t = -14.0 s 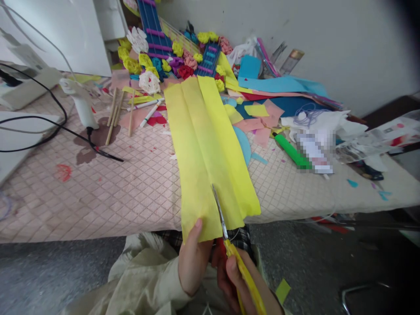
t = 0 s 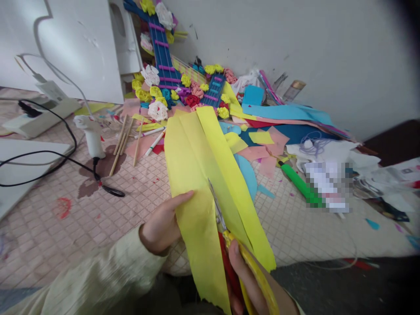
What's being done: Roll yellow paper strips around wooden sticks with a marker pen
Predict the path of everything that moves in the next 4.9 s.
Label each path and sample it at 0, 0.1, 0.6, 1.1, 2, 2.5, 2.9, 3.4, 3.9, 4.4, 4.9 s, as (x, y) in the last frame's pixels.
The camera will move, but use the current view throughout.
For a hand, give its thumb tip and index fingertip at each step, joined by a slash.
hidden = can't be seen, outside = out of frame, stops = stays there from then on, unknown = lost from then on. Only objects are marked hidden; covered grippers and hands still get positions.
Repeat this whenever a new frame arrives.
scissors with yellow and red handles: (227, 238) (227, 238) (225, 237) (235, 251) (238, 224) (236, 221) (235, 218) (230, 216) (228, 217) stops
left hand: (195, 195)/(208, 193) (195, 195)/(207, 194) (194, 194)/(206, 193) (194, 184)/(210, 185) (197, 185)/(209, 181) (197, 187)/(209, 184) (196, 186)/(209, 184) (196, 187)/(211, 186) (196, 186)/(214, 187) (196, 186)/(211, 186) (190, 175)/(203, 175)
right hand: (224, 242)/(227, 286) (222, 240)/(224, 286) (224, 241)/(216, 277) (239, 251)/(228, 292) (239, 217)/(243, 288) (234, 213)/(241, 282) (237, 211)/(239, 280) (232, 210)/(236, 273) (229, 212)/(233, 270) (229, 214)/(236, 271) (223, 212)/(234, 267)

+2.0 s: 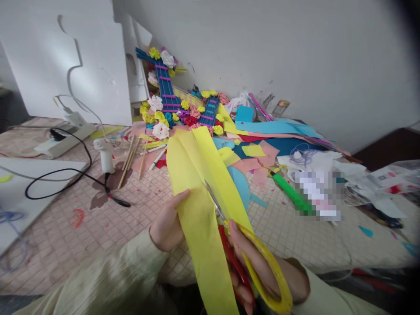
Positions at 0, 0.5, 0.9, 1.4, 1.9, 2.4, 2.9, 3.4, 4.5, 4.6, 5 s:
scissors with yellow and red handles: (227, 227) (225, 225) (224, 222) (220, 220) (219, 221) (218, 220) (218, 221) (217, 217) (215, 213) stops
left hand: (193, 194)/(203, 191) (193, 196)/(204, 194) (192, 196)/(204, 194) (192, 196)/(206, 196) (192, 196)/(207, 196) (192, 196)/(205, 195) (187, 186)/(199, 186) (188, 189)/(199, 189) stops
right hand: (228, 221)/(231, 285) (223, 218)/(229, 278) (225, 215)/(227, 276) (221, 214)/(226, 271) (219, 217)/(223, 270) (218, 218)/(226, 270) (214, 217)/(224, 268) (214, 210)/(203, 243) (210, 205)/(205, 238) (211, 205)/(204, 236) (211, 205)/(208, 242)

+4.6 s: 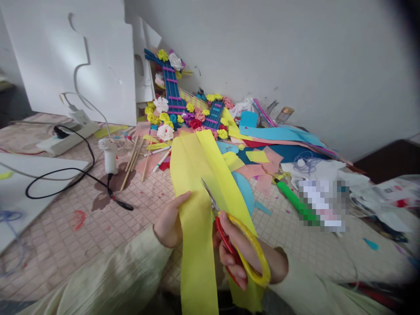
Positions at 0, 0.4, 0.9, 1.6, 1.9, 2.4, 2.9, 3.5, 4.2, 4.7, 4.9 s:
yellow paper sheet: (201, 194) (201, 195) (199, 186) (197, 184) stops
scissors with yellow and red handles: (222, 220) (221, 221) (223, 222) (220, 216) (218, 214) (217, 214) (217, 213) (216, 208) (214, 205) (214, 201) (213, 200)
left hand: (195, 197)/(207, 200) (194, 196)/(206, 201) (190, 180)/(202, 182) (188, 182)/(200, 186) (189, 183)/(199, 186) (189, 184)/(200, 187) (189, 183)/(200, 186) (189, 185)/(202, 189) stops
right hand: (218, 212)/(210, 245) (218, 213)/(215, 251) (220, 216)/(215, 250) (216, 209)/(210, 239) (214, 208)/(210, 235) (215, 207)/(208, 236) (215, 207)/(209, 238) (212, 201)/(201, 230) (211, 199)/(207, 228) (211, 195)/(206, 224) (210, 194)/(207, 222)

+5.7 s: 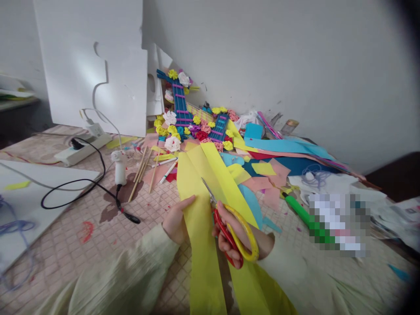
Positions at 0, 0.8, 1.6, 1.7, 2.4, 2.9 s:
scissors with yellow and red handles: (219, 211) (218, 207) (217, 207) (217, 207) (217, 204) (216, 203)
left hand: (197, 198)/(212, 207) (199, 199)/(212, 206) (199, 199)/(213, 206) (198, 198)/(211, 205) (193, 191)/(205, 195) (193, 192)/(205, 196)
right hand: (216, 204)/(211, 233) (215, 199)/(210, 227) (215, 199)/(213, 225) (215, 199)/(213, 226) (212, 198)/(210, 224) (211, 197)/(210, 223)

